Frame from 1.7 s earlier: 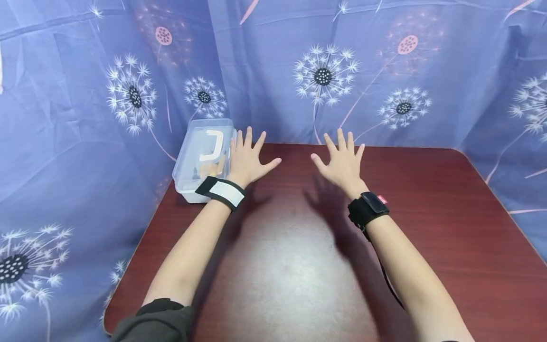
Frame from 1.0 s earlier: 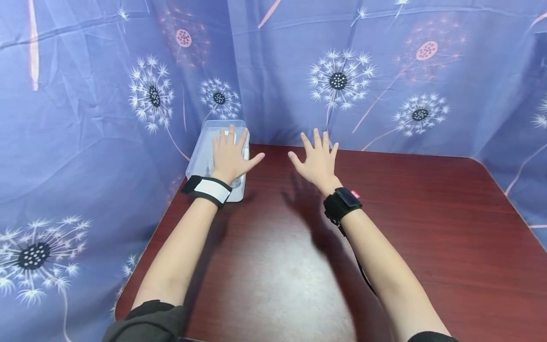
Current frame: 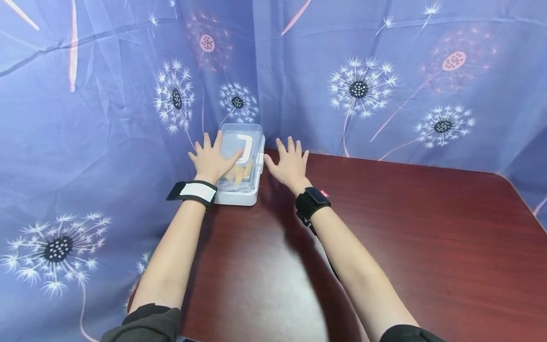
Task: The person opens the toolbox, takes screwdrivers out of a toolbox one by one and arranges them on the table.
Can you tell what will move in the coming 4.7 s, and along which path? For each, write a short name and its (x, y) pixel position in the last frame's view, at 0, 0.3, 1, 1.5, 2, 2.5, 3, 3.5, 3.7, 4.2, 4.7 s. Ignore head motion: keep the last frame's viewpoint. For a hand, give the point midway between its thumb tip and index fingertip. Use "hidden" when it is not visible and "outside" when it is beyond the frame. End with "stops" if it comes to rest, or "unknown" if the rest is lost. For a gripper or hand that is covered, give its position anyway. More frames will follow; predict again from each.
white plastic toolbox with clear lid: (238, 165) (238, 165) (236, 166) (237, 166) (245, 168) (256, 171) (268, 174) (279, 178) (283, 179) (297, 183) (310, 188)
left hand: (233, 140) (227, 142) (224, 147) (226, 148) (233, 151) (244, 153) (256, 157) (267, 160) (272, 161) (285, 164) unknown

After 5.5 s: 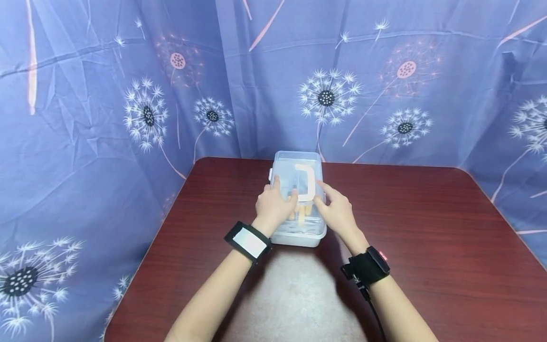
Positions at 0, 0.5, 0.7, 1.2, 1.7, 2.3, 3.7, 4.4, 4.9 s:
left hand: (288, 182) (292, 183) (300, 178) (324, 182) (328, 190) (328, 185) (311, 179) (297, 180) (298, 179)
right hand: (320, 188) (324, 190) (325, 190) (331, 188) (331, 189) (332, 190) (336, 192) (330, 189) (326, 195)

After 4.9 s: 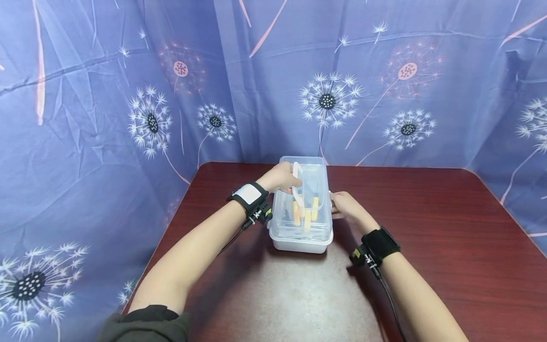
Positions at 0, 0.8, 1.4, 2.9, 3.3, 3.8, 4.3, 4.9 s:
left hand: (299, 183) (300, 183) (301, 184) (299, 180) (289, 175) (284, 174) (269, 172) (251, 172)
right hand: (328, 198) (331, 197) (344, 197) (334, 200) stops

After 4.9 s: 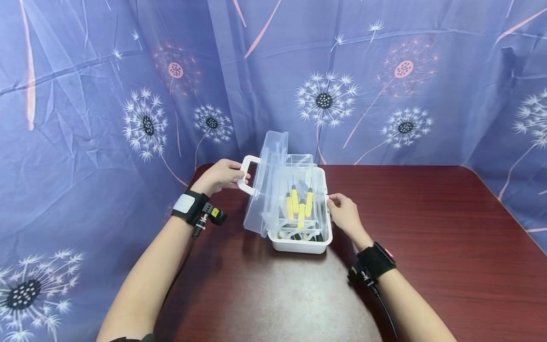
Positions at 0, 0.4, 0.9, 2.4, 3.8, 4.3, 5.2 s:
white plastic toolbox with clear lid: (293, 202) (290, 202) (284, 202) (277, 204) stops
left hand: (248, 173) (239, 176) (232, 182) (223, 185) (223, 205) (222, 199) (216, 204)

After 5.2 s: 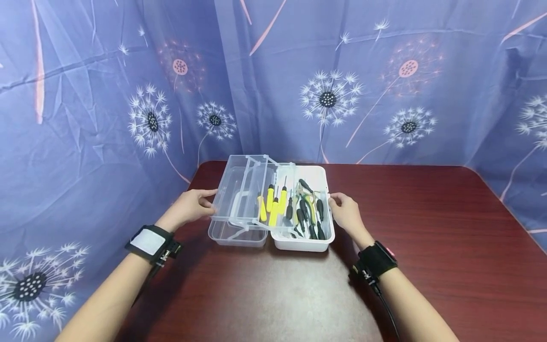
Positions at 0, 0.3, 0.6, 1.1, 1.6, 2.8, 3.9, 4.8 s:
right hand: (333, 197) (334, 196) (333, 185) (309, 177) (288, 182) (284, 193) (281, 190) (295, 185)

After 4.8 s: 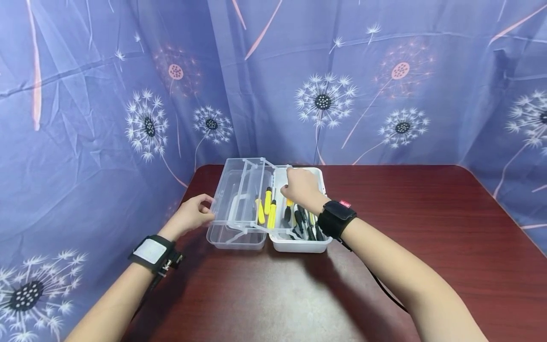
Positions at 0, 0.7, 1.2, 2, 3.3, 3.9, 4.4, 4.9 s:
yellow-handled screwdriver: (290, 198) (312, 197) (327, 200) (352, 203) (358, 215) stops
right hand: (292, 186) (317, 186) (330, 188) (355, 192) (360, 205) stops

